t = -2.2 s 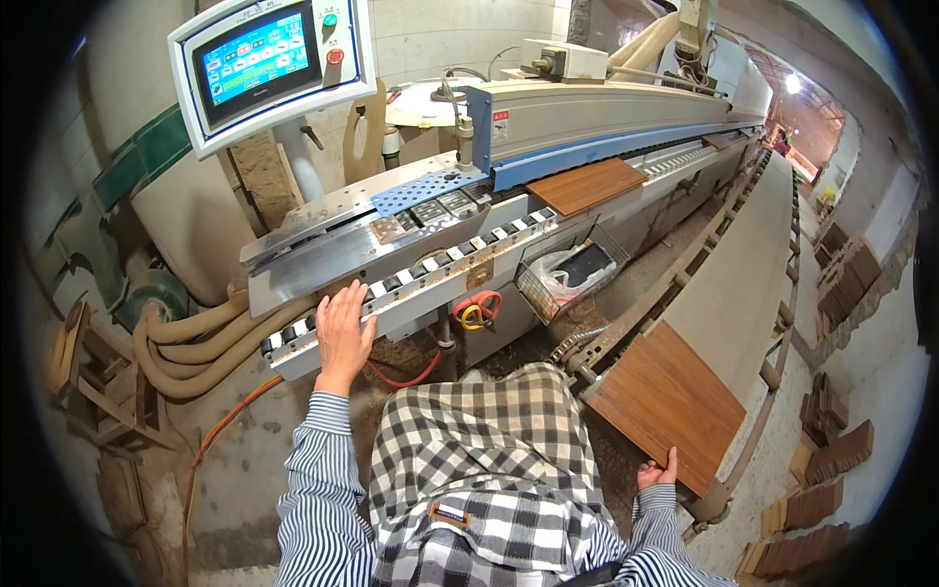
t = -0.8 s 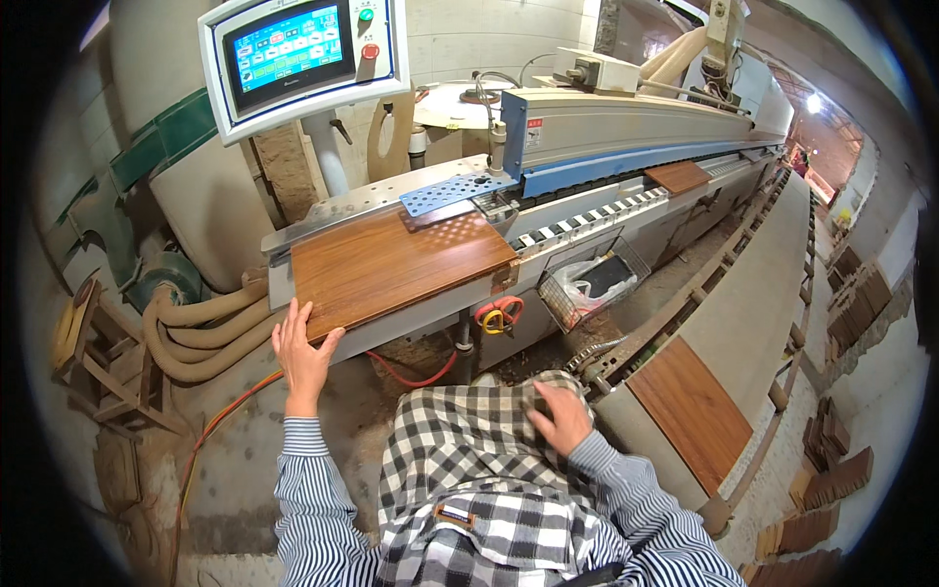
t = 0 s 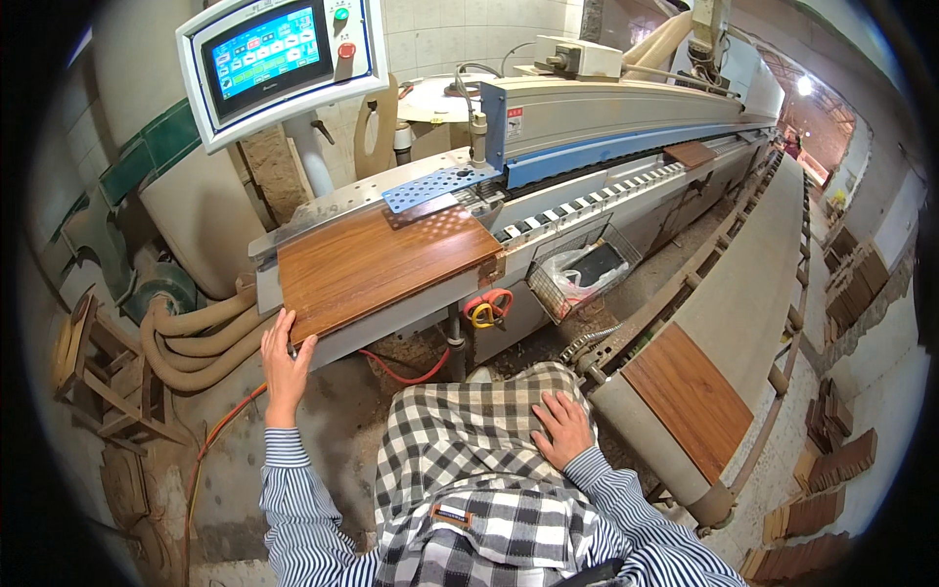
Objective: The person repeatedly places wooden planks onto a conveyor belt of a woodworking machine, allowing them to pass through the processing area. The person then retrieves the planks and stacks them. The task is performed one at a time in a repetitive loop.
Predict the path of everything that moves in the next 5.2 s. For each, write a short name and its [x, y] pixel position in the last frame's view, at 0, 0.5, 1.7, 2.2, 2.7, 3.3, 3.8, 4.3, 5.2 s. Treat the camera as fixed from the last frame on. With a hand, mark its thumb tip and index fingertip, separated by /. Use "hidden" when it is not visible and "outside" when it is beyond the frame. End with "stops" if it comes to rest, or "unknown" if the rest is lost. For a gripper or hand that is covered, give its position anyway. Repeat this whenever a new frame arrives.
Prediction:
brown wood-grain plank: [384, 264] [390, 262] [604, 182] stops
brown wood-grain plank: [688, 398] [688, 398] [694, 410] [674, 413] [660, 377] [415, 309] [385, 268] [405, 263] [404, 248]
left hand: [312, 338]/[291, 313] [315, 336]/[296, 309] [382, 312]/[374, 280] [383, 313]/[376, 283] [382, 334]/[375, 303] [368, 405]/[340, 366] [330, 332]/[305, 304] [299, 329]/[280, 302] [269, 331]/[255, 305]
right hand: [535, 436]/[538, 408] [535, 435]/[538, 407] [620, 444]/[626, 437] [653, 436]/[638, 444] [662, 436]/[662, 432] [459, 341]/[450, 339] [550, 386]/[545, 379] [580, 433]/[573, 440] [551, 419]/[548, 424]

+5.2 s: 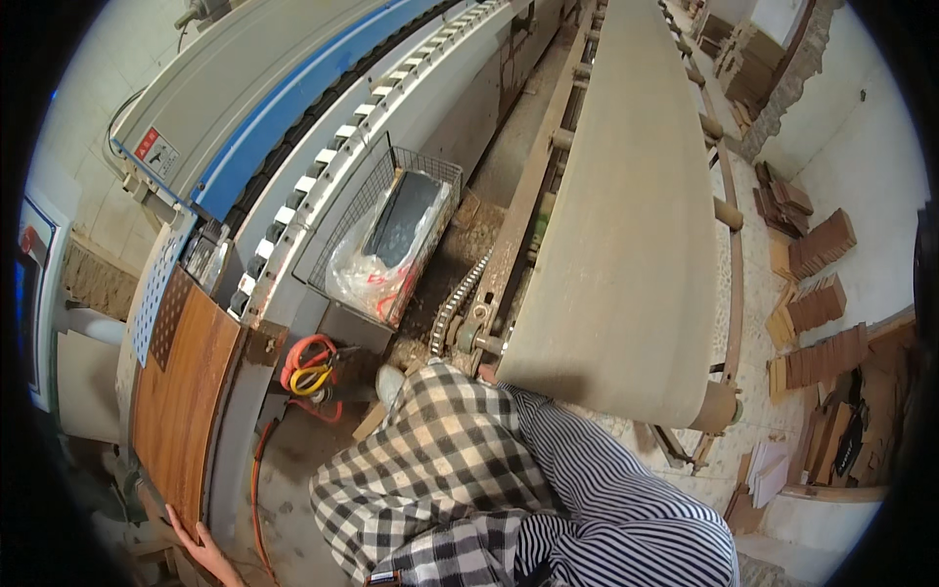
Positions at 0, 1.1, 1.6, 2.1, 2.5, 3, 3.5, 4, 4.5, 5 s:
brown wood-grain plank: [183, 389] [185, 403] [181, 306] [181, 306] [181, 306] [181, 306] hidden hidden hidden hidden
left hand: [189, 519]/[166, 505] [212, 463]/[170, 445] [211, 493]/[194, 479] [239, 532]/[220, 507] [246, 525]/[232, 505] [247, 516]/[235, 492] [209, 534]/[219, 532] [153, 468]/[160, 461] [132, 400]/[137, 396] [111, 331]/[115, 326]
right hand: [484, 373]/[486, 377] [542, 414]/[537, 413] [512, 361]/[511, 365] [434, 413]/[434, 377] [407, 487]/[411, 460] [391, 540]/[408, 545] [236, 546]/[249, 554] [138, 444]/[148, 453] [89, 305]/[95, 320] [113, 147]/[119, 144]

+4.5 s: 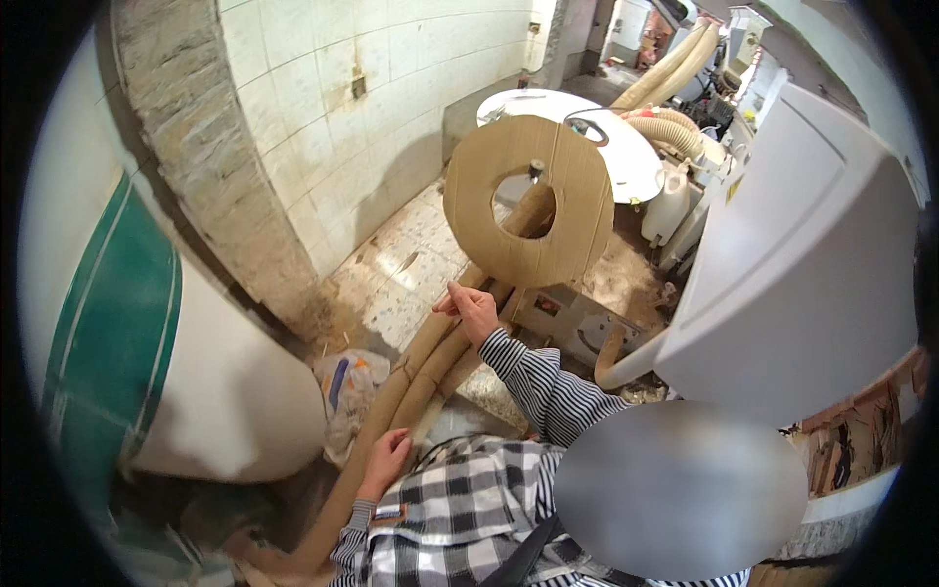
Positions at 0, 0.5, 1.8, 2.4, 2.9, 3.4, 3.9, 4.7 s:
small teal piece of tape: hidden [576, 123] [576, 123] [576, 123] [576, 123] [576, 123] [585, 148] [573, 142]
left hand: [409, 440]/[406, 432] [341, 321]/[342, 316] [534, 112]/[539, 103] [512, 124]/[516, 126] [513, 125]/[515, 126] [513, 126]/[515, 125] [553, 132]/[566, 126] [553, 138]/[562, 127]
right hand: [453, 280]/[445, 308] [613, 134]/[611, 136] [596, 121]/[600, 118] [627, 173]/[629, 173] [626, 171]/[628, 172] [613, 156]/[614, 150] [587, 150]/[584, 142] [576, 146]/[577, 143]

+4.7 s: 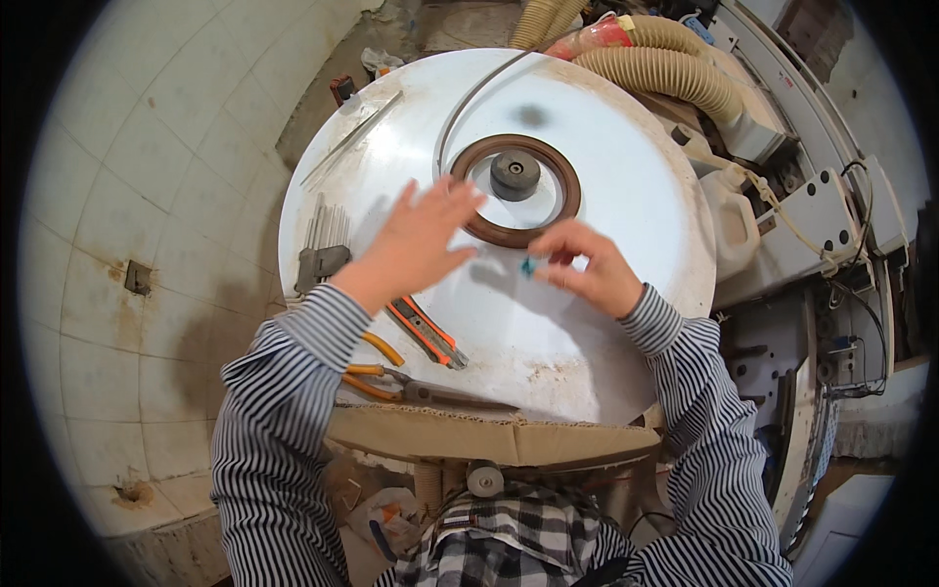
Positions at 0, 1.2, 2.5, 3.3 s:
left hand: [467, 246]/[475, 195] outside [719, 549]/[716, 538] [694, 570]/[683, 562]
right hand: [540, 271]/[536, 253] outside [720, 586]/[716, 581] [789, 542]/[782, 541]

